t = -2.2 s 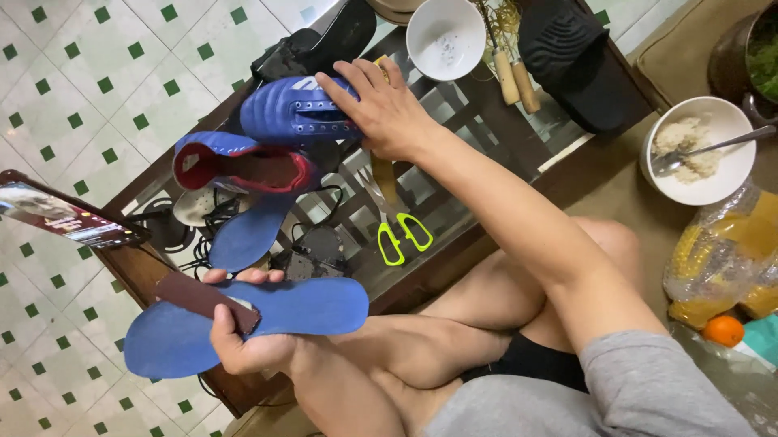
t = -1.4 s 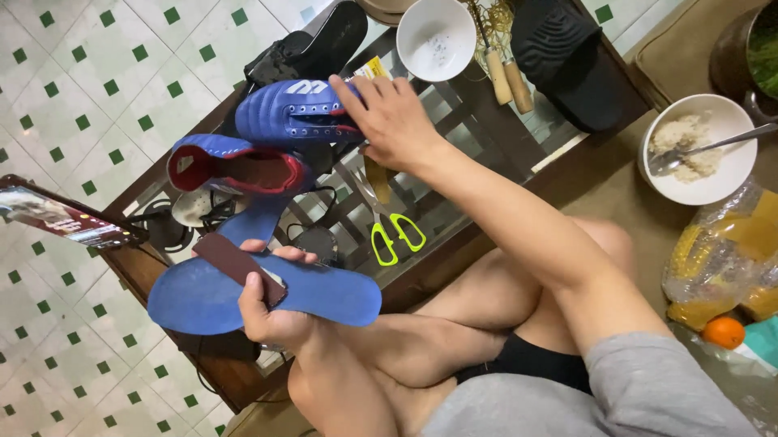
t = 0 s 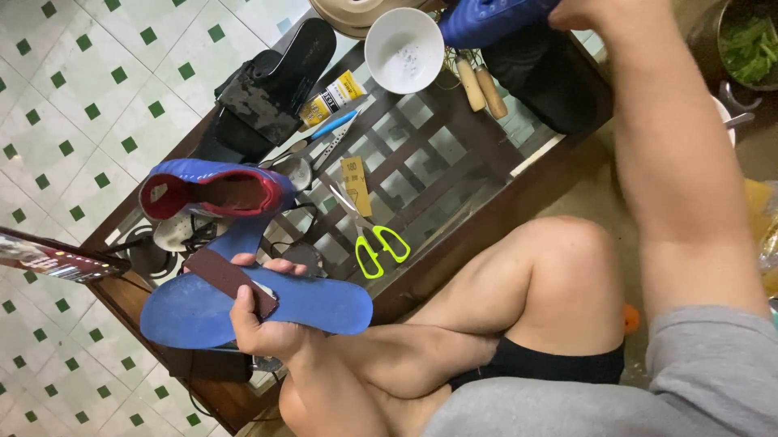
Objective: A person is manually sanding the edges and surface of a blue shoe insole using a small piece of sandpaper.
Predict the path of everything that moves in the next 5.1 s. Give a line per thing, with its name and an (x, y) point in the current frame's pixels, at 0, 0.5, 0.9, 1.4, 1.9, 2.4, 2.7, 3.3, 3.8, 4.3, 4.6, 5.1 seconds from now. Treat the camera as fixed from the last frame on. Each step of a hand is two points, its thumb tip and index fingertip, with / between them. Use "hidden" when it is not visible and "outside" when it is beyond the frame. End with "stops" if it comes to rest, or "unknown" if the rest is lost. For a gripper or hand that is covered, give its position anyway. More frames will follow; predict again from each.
blue shoe insole: (255, 308) (259, 306) (262, 299) (273, 294) (377, 241) (374, 257) (373, 267) (362, 267) (363, 266) (364, 267) (368, 270) (378, 264)
dark red sandpaper strip: (231, 282) (235, 278) (240, 274) (256, 264) (386, 198) (379, 231) (384, 210) (375, 284) (379, 237) (379, 206) (377, 211) (384, 245)
left hand: (241, 295)/(242, 255) (243, 291)/(243, 253) (249, 286)/(246, 248) (268, 277)/(234, 243) (387, 220)/(390, 206) (323, 200)/(394, 206) (327, 204)/(407, 218) (334, 219)/(373, 218) (328, 219)/(377, 220) (328, 217)/(388, 236) (332, 212)/(398, 226) (352, 208)/(402, 227)

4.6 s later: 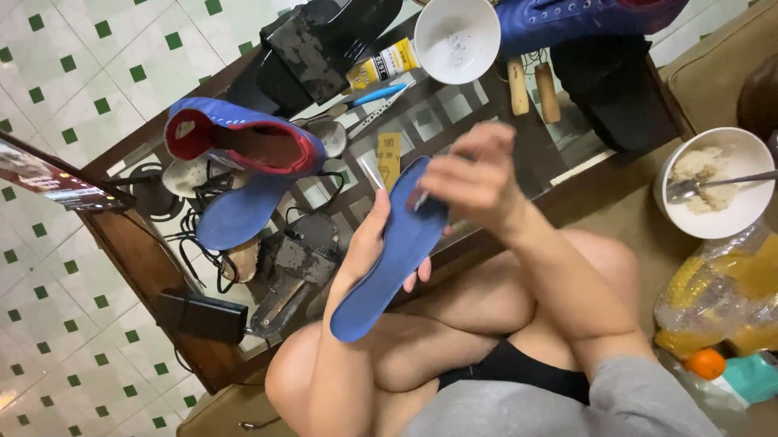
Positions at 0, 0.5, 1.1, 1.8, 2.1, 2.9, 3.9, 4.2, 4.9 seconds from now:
blue shoe insole: (396, 249) (404, 244) (411, 231) (417, 227) (413, 235) (432, 191) (430, 186) (429, 187) (448, 199)
dark red sandpaper strip: (423, 189) (424, 227) (401, 275) (405, 271) (445, 196) (414, 249) (416, 243) (421, 231) (509, 116)
left hand: (370, 182)/(433, 208) (388, 182)/(435, 210) (386, 174)/(433, 190) (401, 171)/(435, 190) (390, 183)/(446, 199) (398, 208)/(423, 183) (399, 203)/(429, 177) (402, 203)/(432, 178) (415, 216)/(458, 199)
right hand: (415, 210)/(419, 194) (419, 248)/(415, 221) (395, 281)/(394, 270) (404, 281)/(396, 267) (441, 240)/(439, 197) (420, 271)/(413, 240) (418, 263)/(417, 235) (423, 242)/(423, 222) (521, 118)/(504, 110)

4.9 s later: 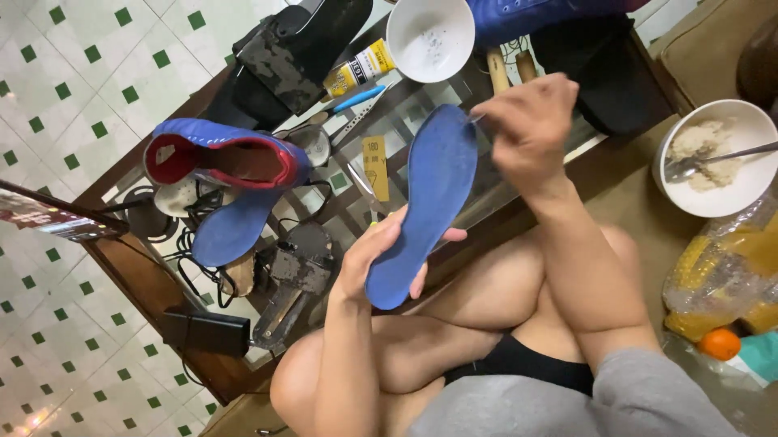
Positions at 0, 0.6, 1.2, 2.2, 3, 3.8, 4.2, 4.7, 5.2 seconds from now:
blue shoe insole: (425, 206) (395, 249) (390, 256) (389, 250) (389, 257) (395, 259) (394, 260) (388, 256) (395, 258)
dark red sandpaper strip: (481, 117) (430, 158) (405, 229) (394, 218) (412, 221) (419, 192) (418, 199) (399, 249) (419, 186)
left hand: (391, 227)/(438, 204) (344, 199)/(427, 200) (341, 198)/(434, 214) (333, 196)/(420, 211) (355, 198)/(425, 204) (363, 204)/(433, 217) (366, 202)/(431, 215) (370, 205)/(424, 222) (368, 199)/(434, 229)
right hand: (494, 118)/(475, 112) (429, 163)/(423, 164) (406, 267)/(398, 227) (407, 207)/(384, 215) (411, 240)/(405, 219) (425, 219)/(412, 194) (419, 234)/(410, 208) (405, 279)/(400, 254) (422, 220)/(410, 206)

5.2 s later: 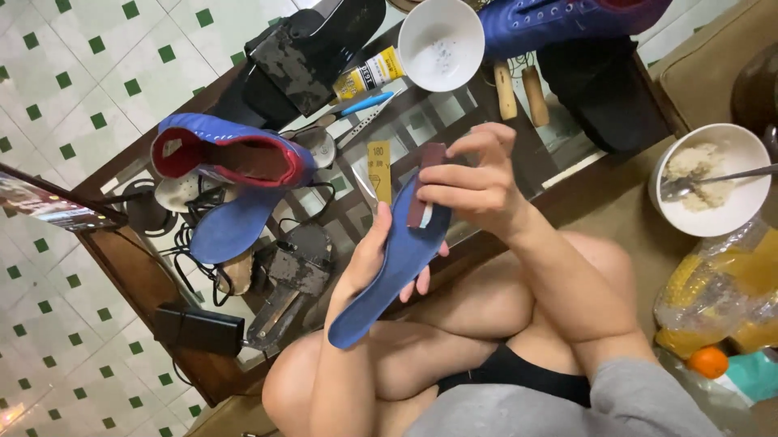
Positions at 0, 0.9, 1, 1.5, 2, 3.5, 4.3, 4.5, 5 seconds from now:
blue shoe insole: (396, 257) (386, 252) (389, 257) (386, 248) (384, 252) (381, 253) (381, 251) (381, 249) (391, 251)
dark red sandpaper strip: (425, 186) (402, 234) (419, 185) (405, 247) (411, 211) (422, 182) (421, 199) (402, 227) (422, 182)
left hand: (372, 197)/(436, 230) (363, 203)/(414, 222) (359, 197)/(422, 230) (360, 199)/(409, 220) (352, 192)/(415, 228) (349, 189)/(412, 230) (350, 188)/(412, 225) (354, 195)/(406, 221) (368, 191)/(425, 221)
right hand: (428, 219)/(415, 205) (416, 252)/(400, 239) (427, 220)/(408, 208) (410, 260)/(399, 249) (408, 235)/(400, 214) (412, 203)/(413, 194) (408, 220)/(405, 216) (401, 233)/(396, 229) (412, 213)/(406, 203)

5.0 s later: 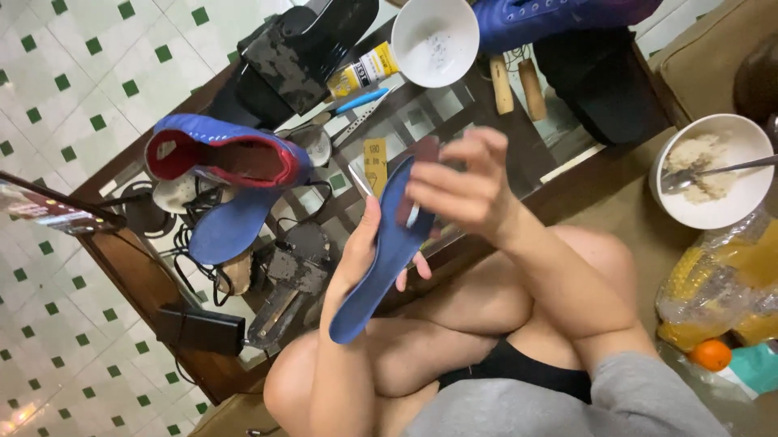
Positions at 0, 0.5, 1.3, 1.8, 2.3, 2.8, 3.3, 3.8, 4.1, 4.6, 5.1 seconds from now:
dark red sandpaper strip: (417, 182) (395, 249) (451, 137) (424, 185) (434, 146) (433, 141) (432, 144) (429, 145) stops
left hand: (364, 192)/(422, 221) (362, 198)/(402, 229) (330, 189)/(409, 190) (343, 193)/(425, 206) (345, 190)/(431, 225) (334, 186)/(420, 220) (332, 190)/(418, 220) stops
right hand: (407, 213)/(401, 203) (395, 263)/(392, 251) (456, 147)/(446, 153) (418, 172)/(416, 180) (445, 135)/(429, 148) (445, 132)/(435, 140) (439, 140)/(436, 141) (435, 144)/(436, 144) stops

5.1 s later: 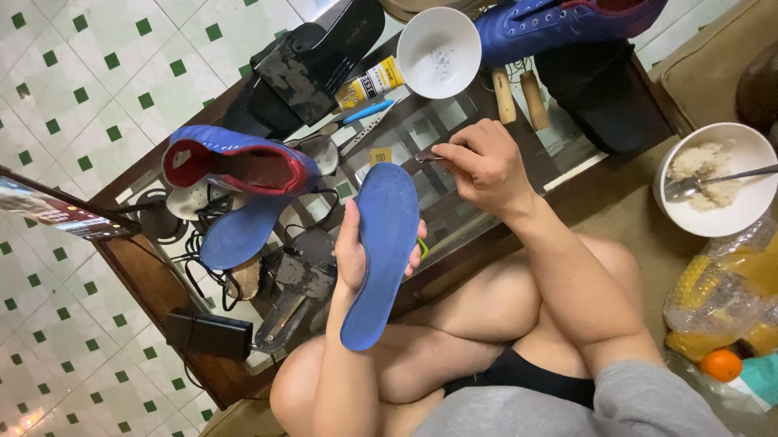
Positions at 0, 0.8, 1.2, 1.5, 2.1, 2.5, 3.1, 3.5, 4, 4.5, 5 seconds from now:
dark red sandpaper strip: (429, 154) (429, 155) (428, 156) (396, 263) (397, 249) (388, 290) (410, 219) (409, 208) (397, 262) (397, 262) (391, 280)
left hand: (339, 194)/(419, 220) (341, 195)/(417, 219) (341, 195)/(418, 219) (357, 199)/(401, 215) (354, 194)/(407, 217) (353, 197)/(404, 211) (355, 201)/(412, 212) (350, 198)/(424, 215) (356, 196)/(401, 223) (356, 197)/(397, 225) (356, 197)/(401, 214)
right hand: (435, 153)/(437, 153) (437, 152)/(436, 155) (436, 159)/(433, 159) (403, 280)/(392, 260) (394, 282)/(391, 248) (380, 290)/(383, 282) (397, 225)/(402, 222) (403, 190)/(409, 203) (397, 283)/(391, 260) (395, 284)/(390, 259) (390, 291)/(384, 275)

